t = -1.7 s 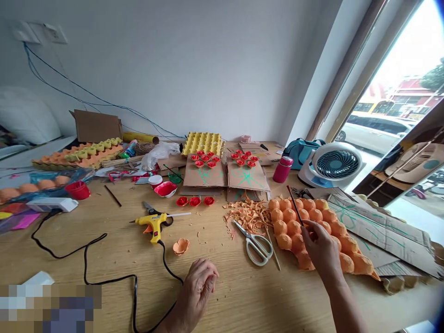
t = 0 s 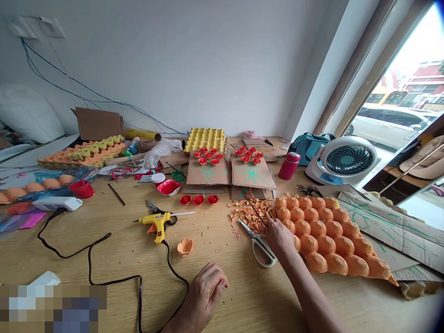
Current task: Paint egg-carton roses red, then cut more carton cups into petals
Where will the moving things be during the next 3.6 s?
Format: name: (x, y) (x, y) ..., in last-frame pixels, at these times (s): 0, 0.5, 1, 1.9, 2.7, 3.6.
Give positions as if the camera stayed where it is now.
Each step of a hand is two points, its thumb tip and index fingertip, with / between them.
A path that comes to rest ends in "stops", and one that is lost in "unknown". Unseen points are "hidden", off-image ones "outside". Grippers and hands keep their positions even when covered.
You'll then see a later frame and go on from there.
thin dark red paintbrush: (259, 216) (260, 218) (263, 222) stops
orange egg-carton flower cup: (185, 246) (185, 246) (185, 246) (185, 247) (159, 242) (156, 241)
left hand: (224, 280)/(224, 294) (225, 281)/(225, 295) (221, 275)/(224, 287) (186, 249)/(188, 238) (166, 241)/(163, 231) (162, 241)/(158, 232)
right hand: (264, 228)/(268, 227) (273, 232)/(271, 232) (276, 227)/(278, 232) (252, 253)/(246, 245) (189, 242)/(192, 225) (211, 260)/(213, 236)

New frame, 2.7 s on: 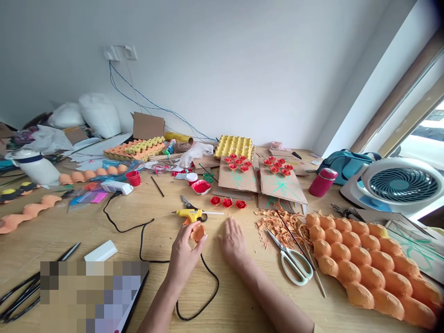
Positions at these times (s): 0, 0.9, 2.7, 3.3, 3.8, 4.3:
orange egg-carton flower cup: (198, 233) (195, 231) (216, 241) (215, 239) (221, 244) (214, 246)
large orange egg tray: (364, 264) (364, 264) hidden hidden (313, 228) (268, 235)
left hand: (203, 233)/(201, 224) (200, 233)/(196, 224) (216, 245)/(216, 234) (216, 243)/(216, 235) (228, 246)/(226, 231) (246, 247)/(238, 228)
right hand: (218, 240)/(220, 225) (240, 261)/(241, 239) unknown

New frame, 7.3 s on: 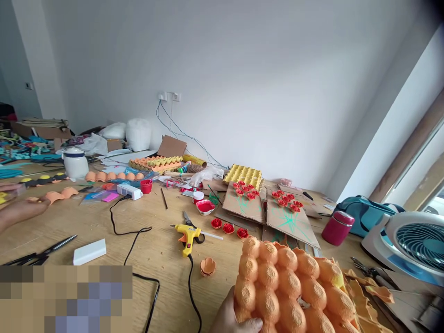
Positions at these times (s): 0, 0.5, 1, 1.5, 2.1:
large orange egg tray: (291, 289) (297, 310) (303, 317) (305, 325) (301, 326)
left hand: (262, 328)/(260, 288) (256, 318)/(255, 292) (260, 328)/(260, 292) outside/(268, 299) (258, 296)/(250, 281)

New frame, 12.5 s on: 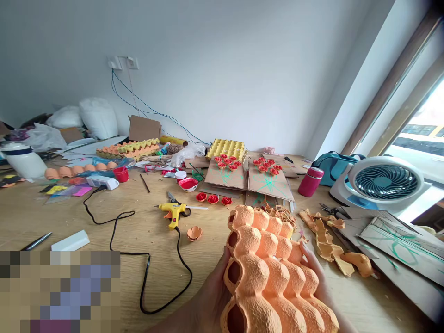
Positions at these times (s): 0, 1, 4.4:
large orange egg tray: (274, 275) (282, 271) (362, 247)
strip of orange egg-carton cups: (229, 268) (218, 264) (260, 235)
left hand: (230, 247)/(251, 250) (215, 209)/(218, 214) (244, 248)/(239, 231)
right hand: (296, 244)/(275, 240) (310, 244)/(287, 237) (276, 227)/(269, 221)

